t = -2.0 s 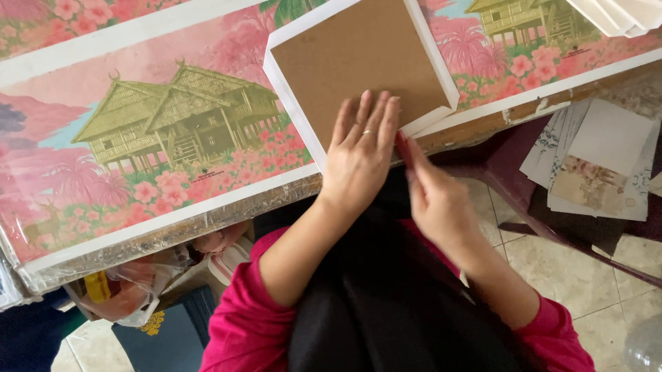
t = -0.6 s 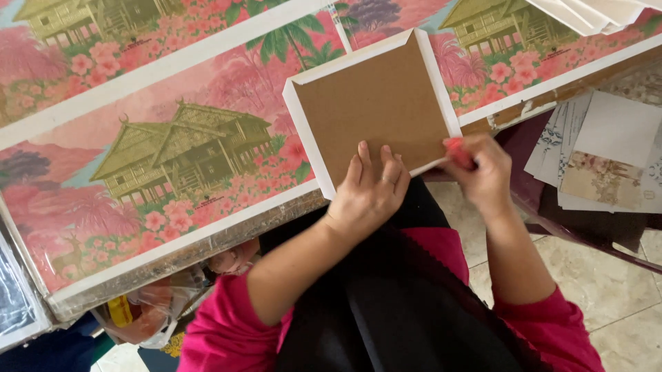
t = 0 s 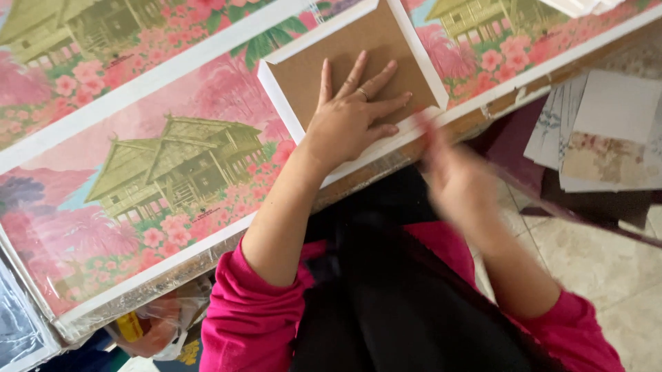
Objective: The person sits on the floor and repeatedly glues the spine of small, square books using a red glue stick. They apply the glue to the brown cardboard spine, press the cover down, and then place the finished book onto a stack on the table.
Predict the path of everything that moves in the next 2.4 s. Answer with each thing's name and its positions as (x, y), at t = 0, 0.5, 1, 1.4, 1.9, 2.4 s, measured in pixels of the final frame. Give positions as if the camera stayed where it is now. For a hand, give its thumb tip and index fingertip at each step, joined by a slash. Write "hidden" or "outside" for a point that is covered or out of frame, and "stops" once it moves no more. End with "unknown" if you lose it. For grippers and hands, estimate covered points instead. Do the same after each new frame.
red stick-shaped tool: (427, 134) (370, 155) (397, 128) (498, 122) (532, 145) outside
square cardboard cover with cream paper: (352, 85) (347, 88) (348, 83) (363, 141) (402, 155) outside
left hand: (397, 130)/(409, 96) (346, 151)/(343, 123) (384, 134)/(367, 104) (352, 211)/(358, 189) (305, 187)/(323, 175) (299, 189)/(303, 177)
right hand: (429, 158)/(433, 126) (393, 173)/(386, 142) (399, 161)/(402, 140) (487, 142)/(506, 113) (500, 184)/(475, 161) (514, 15)/(503, 20)

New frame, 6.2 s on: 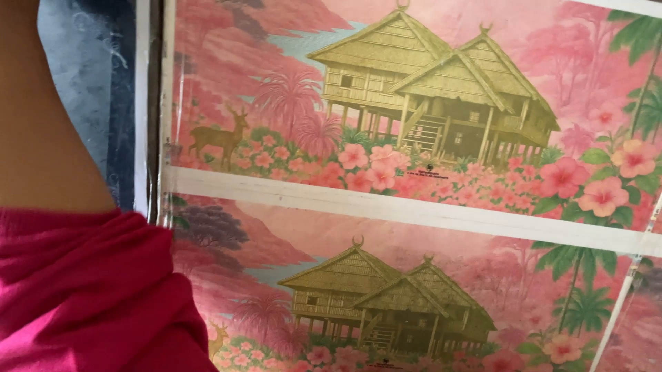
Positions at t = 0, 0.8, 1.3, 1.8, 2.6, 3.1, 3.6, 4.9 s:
square cardboard cover with cream paper: hidden hidden (182, 103) outside outside (326, 280) (378, 258) outside
square cardboard cover with cream paper: hidden hidden hidden hidden outside (342, 297) stops
stack of cream cardboard covers: hidden hidden (102, 129) outside (242, 311) stops

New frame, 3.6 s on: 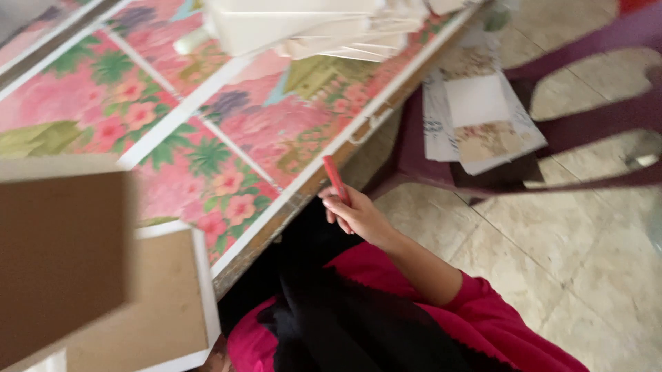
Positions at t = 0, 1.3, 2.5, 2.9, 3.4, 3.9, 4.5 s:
red stick-shaped tool: (337, 183) (337, 153) (311, 167) (326, 143) (364, 139) (349, 179) (346, 217)
square cardboard cover with cream paper: (57, 258) (243, 166) (250, 172) (244, 170) (250, 152) (276, 173) (256, 169)
left hand: (53, 278)/(37, 266) (284, 193)/(283, 191) (252, 207)/(237, 196) (242, 257)/(201, 239) (286, 155)/(274, 129) (330, 166)/(334, 144) (348, 180)/(317, 145)
right hand: (327, 200)/(323, 197) (326, 168)/(337, 156) (335, 186)/(316, 164) (338, 160)/(329, 139) (371, 158)/(368, 148) (333, 208)/(338, 201) (335, 236)/(332, 224)

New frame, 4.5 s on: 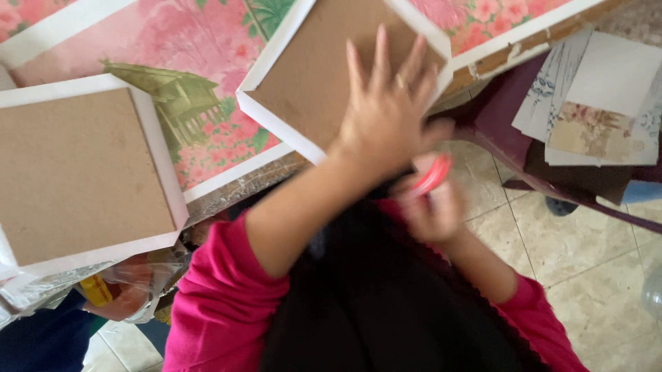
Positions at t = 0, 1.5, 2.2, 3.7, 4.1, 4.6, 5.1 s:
red stick-shaped tool: (430, 178) (442, 74) (452, 62) (459, 72) (296, 7) outside (518, 65)
square cardboard cover with cream paper: (346, 67) (323, 51) (333, 45) (328, 61) (330, 71) (316, 70) (249, 31)
left hand: (452, 132)/(435, 66) (359, 111)/(348, 68) (383, 90)/(390, 51) (323, 47)/outside (296, 42)/(294, 27) (272, 105)/(254, 88) (206, 154)/(206, 147)
right hand: (406, 194)/(409, 179) (451, 104)/(455, 75) (451, 92)/(460, 73) (456, 91)/(463, 56) (315, 32)/(310, 7) outside (522, 54)/(534, 35)

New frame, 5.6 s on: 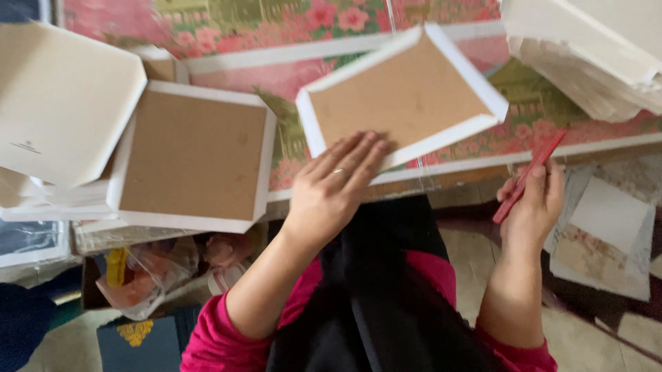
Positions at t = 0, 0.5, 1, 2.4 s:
red stick-shaped tool: (529, 179) (441, 182) (429, 182) (540, 154)
square cardboard cover with cream paper: (401, 101) (405, 123) (408, 122) (617, 23)
left hand: (362, 165)/(384, 144) (402, 178)/(407, 160) (385, 164)/(406, 145) (283, 186)/(270, 158)
right hand: (539, 167)/(535, 158) (440, 201)/(452, 176) (425, 204)/(434, 188) (515, 139)/(509, 138)

